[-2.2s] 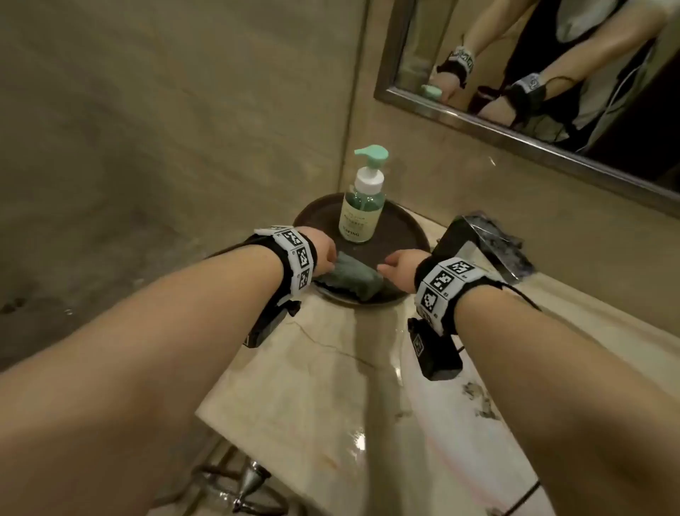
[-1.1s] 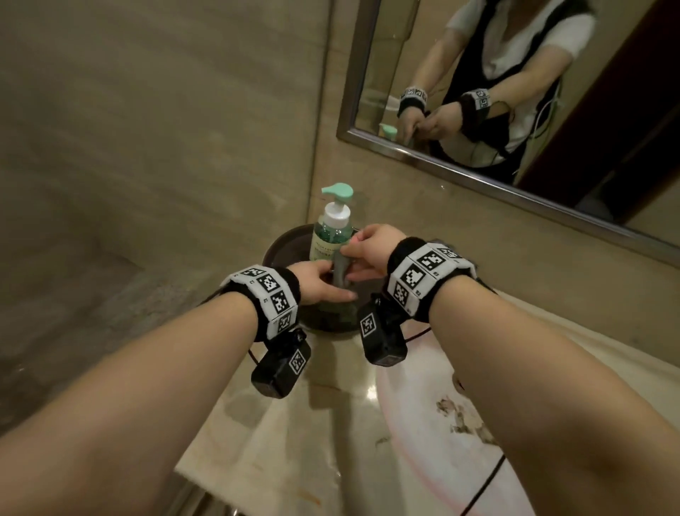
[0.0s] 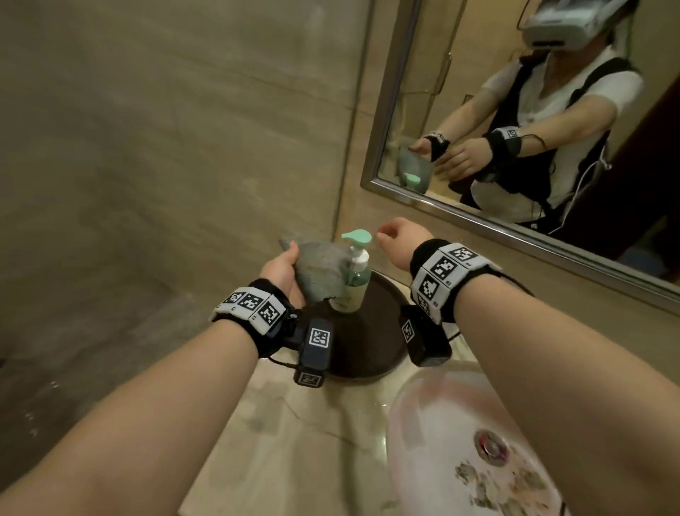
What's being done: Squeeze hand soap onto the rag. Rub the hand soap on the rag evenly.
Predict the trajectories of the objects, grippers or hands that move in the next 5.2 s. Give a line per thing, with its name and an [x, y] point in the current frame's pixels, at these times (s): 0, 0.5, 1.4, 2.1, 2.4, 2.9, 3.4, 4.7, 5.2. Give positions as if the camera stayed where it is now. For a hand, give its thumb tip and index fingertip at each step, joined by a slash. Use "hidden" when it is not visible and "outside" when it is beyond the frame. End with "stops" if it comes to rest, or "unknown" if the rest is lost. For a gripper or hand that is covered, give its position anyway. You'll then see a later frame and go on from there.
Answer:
gray-green cloth rag: [320, 269] [329, 244] [327, 249] [319, 254] [303, 259] [348, 303] [357, 321] [355, 318] [356, 301]
left hand: [296, 240]/[329, 251] [317, 225]/[343, 233] [318, 231]/[340, 239] [302, 232]/[328, 242] [278, 233]/[308, 241] [318, 268]/[350, 287] [334, 287]/[364, 298] [350, 288]/[379, 296] [346, 270]/[380, 280]
right hand: [376, 232]/[379, 232] [365, 237]/[370, 236] [365, 233]/[368, 236] [365, 230]/[368, 234] [358, 214]/[368, 211] [395, 265]/[369, 296] [403, 309]/[394, 314] [360, 292]/[369, 288] [356, 305]/[357, 301]

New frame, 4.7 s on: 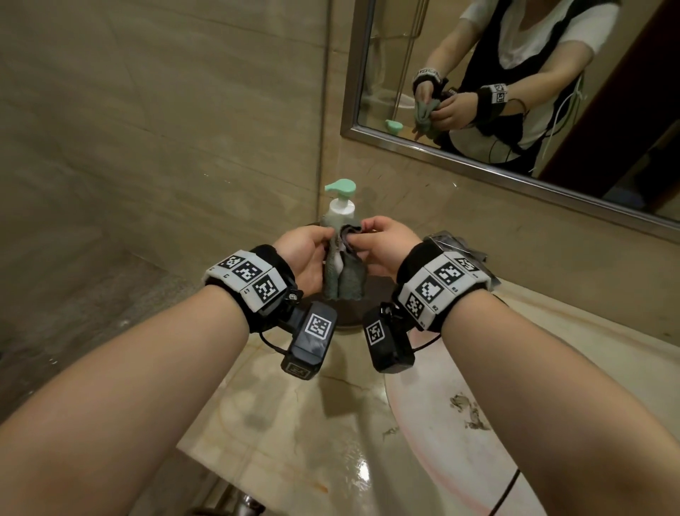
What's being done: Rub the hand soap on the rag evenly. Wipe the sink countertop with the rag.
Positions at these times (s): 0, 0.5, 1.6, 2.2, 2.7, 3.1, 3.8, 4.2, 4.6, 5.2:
gray-green cloth rag: [343, 263] [343, 246] [367, 236] [377, 243] [394, 257] [394, 320] [369, 377] [311, 381] [268, 442] [317, 504]
left hand: [336, 233]/[365, 238] [329, 216]/[365, 223] [355, 217]/[381, 221] [361, 221]/[387, 226] [356, 223]/[389, 232] [387, 278]/[400, 292] [355, 322]/[396, 329] [276, 361]/[289, 345] [237, 404]/[259, 399] [291, 444]/[311, 450]
right hand: [345, 237]/[354, 231] [343, 250]/[343, 245] [377, 219]/[372, 213] [389, 211]/[390, 206] [430, 241]/[437, 240] [420, 273]/[416, 281] [386, 327]/[380, 317] [334, 349]/[334, 342] [295, 405]/[297, 411] [350, 454]/[350, 466]

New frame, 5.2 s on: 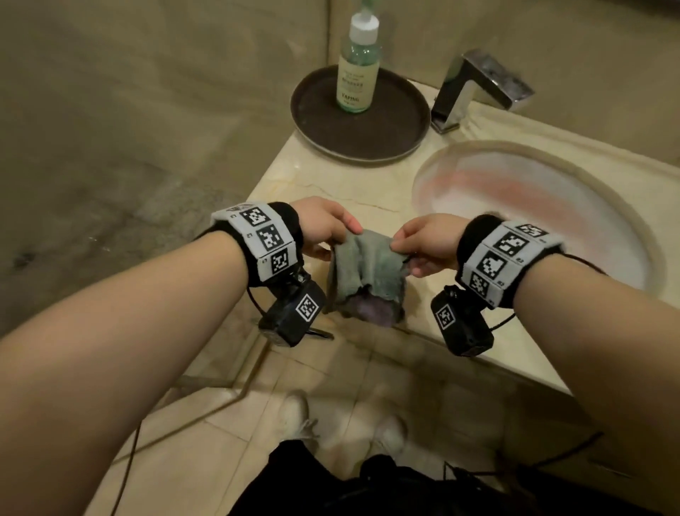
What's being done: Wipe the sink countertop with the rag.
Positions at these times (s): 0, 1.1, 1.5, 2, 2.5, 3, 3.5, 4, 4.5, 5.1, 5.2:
gray-green cloth rag: [368, 277] [274, 240] [276, 222] [299, 182] [293, 192] [274, 229] [278, 248] [371, 269] [402, 279] [293, 238] [292, 237]
left hand: [340, 236]/[361, 232] [268, 241]/[259, 203] [273, 220]/[261, 185] [296, 187]/[288, 152] [289, 193]/[282, 158] [271, 230]/[259, 194] [275, 250]/[262, 212] [365, 267]/[360, 226] [397, 279]/[396, 238] [285, 240]/[280, 204] [284, 238]/[278, 202]
right hand: [392, 244]/[394, 247] [275, 245]/[278, 208] [278, 222]/[280, 188] [296, 186]/[308, 156] [292, 193]/[302, 162] [274, 232]/[281, 197] [280, 253]/[283, 217] [375, 273]/[380, 237] [404, 284]/[414, 250] [296, 243]/[301, 209] [295, 239]/[298, 205]

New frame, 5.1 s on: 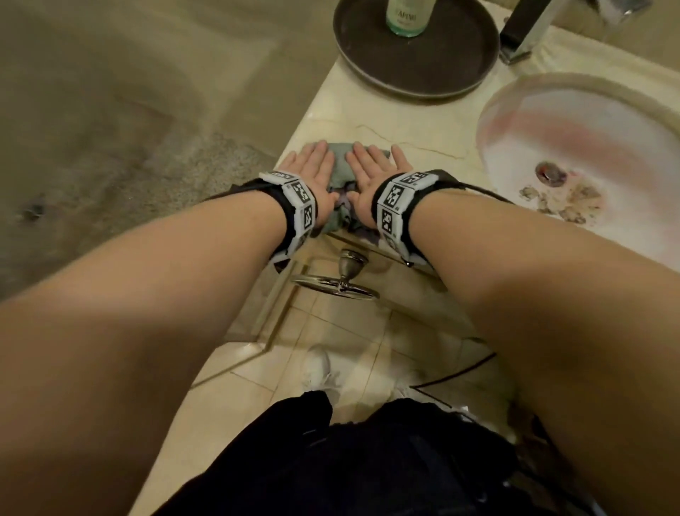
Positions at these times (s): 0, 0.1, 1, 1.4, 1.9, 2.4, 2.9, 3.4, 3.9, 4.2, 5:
gray-green cloth rag: [342, 187] [341, 186] [500, 239] [472, 228] [337, 191] [386, 207] [467, 235] [398, 211] [316, 182] [327, 151] [342, 110]
left hand: [335, 189]/[327, 147] [334, 187]/[325, 145] [496, 236]/[494, 188] [465, 225]/[471, 179] [330, 193]/[325, 148] [380, 206]/[379, 158] [461, 232]/[466, 185] [393, 210]/[391, 164] [310, 182]/[300, 141] [322, 151]/[312, 113] [338, 116]/[329, 75]
right hand: [347, 193]/[349, 153] [346, 189]/[347, 149] [502, 241]/[513, 202] [472, 230]/[488, 190] [338, 195]/[348, 153] [390, 212]/[399, 170] [468, 240]/[483, 200] [401, 214]/[412, 175] [318, 186]/[324, 146] [330, 152]/[336, 114] [347, 114]/[353, 81]

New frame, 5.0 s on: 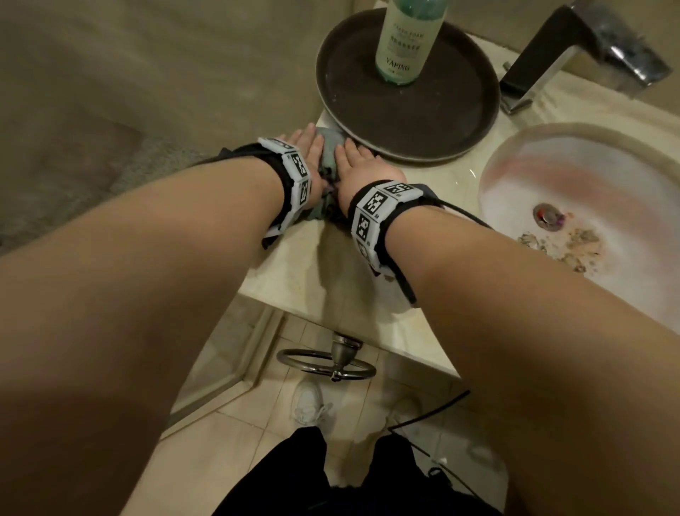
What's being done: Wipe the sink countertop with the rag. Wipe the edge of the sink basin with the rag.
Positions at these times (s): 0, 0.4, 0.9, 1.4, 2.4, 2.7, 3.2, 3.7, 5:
gray-green cloth rag: [329, 173] [311, 214] [303, 272] [399, 306] [464, 328] [473, 332] [612, 266] outside [594, 93]
left hand: [326, 181]/[314, 133] [304, 221]/[291, 171] [298, 278]/[284, 225] [394, 308]/[390, 252] [446, 278]/[446, 258] [470, 263]/[470, 252] [616, 210]/[624, 199] outside [596, 115]/[590, 80]
right hand: [336, 183]/[341, 141] [314, 221]/[318, 176] [306, 283]/[312, 232] [404, 316]/[412, 266] [516, 312]/[511, 289] [519, 299]/[526, 283] [648, 247]/[650, 254] outside [613, 106]/[604, 74]

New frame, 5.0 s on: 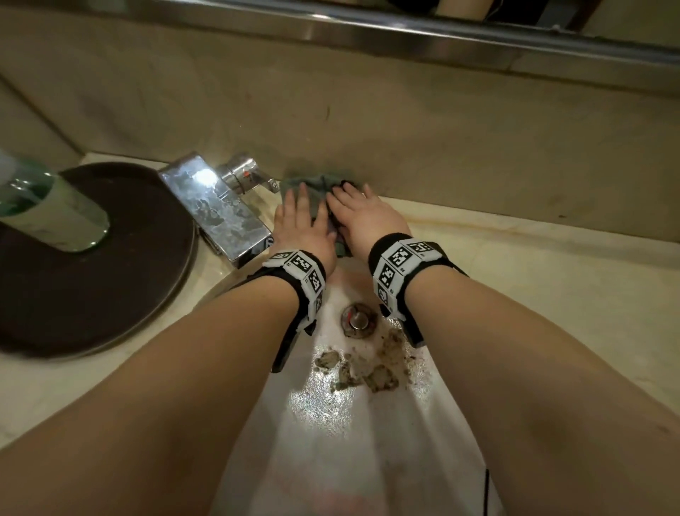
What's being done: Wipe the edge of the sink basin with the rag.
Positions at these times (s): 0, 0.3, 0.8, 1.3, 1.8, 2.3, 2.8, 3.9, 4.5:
gray-green cloth rag: [322, 206] [326, 208] [411, 220] [404, 222] [359, 211] [452, 225] [387, 212] [523, 234] [418, 219]
left hand: [331, 228]/[320, 191] [331, 227]/[313, 194] [412, 240]/[401, 206] [395, 239]/[392, 206] [351, 240]/[350, 207] [437, 259]/[445, 217] [380, 233]/[381, 201] [494, 276]/[510, 224] [405, 246]/[410, 206]
right hand: [339, 220]/[327, 186] [344, 225]/[334, 195] [424, 246]/[421, 209] [417, 246]/[411, 208] [365, 232]/[368, 207] [460, 250]/[462, 225] [392, 232]/[395, 205] [536, 258]/[534, 231] [431, 243]/[426, 212]

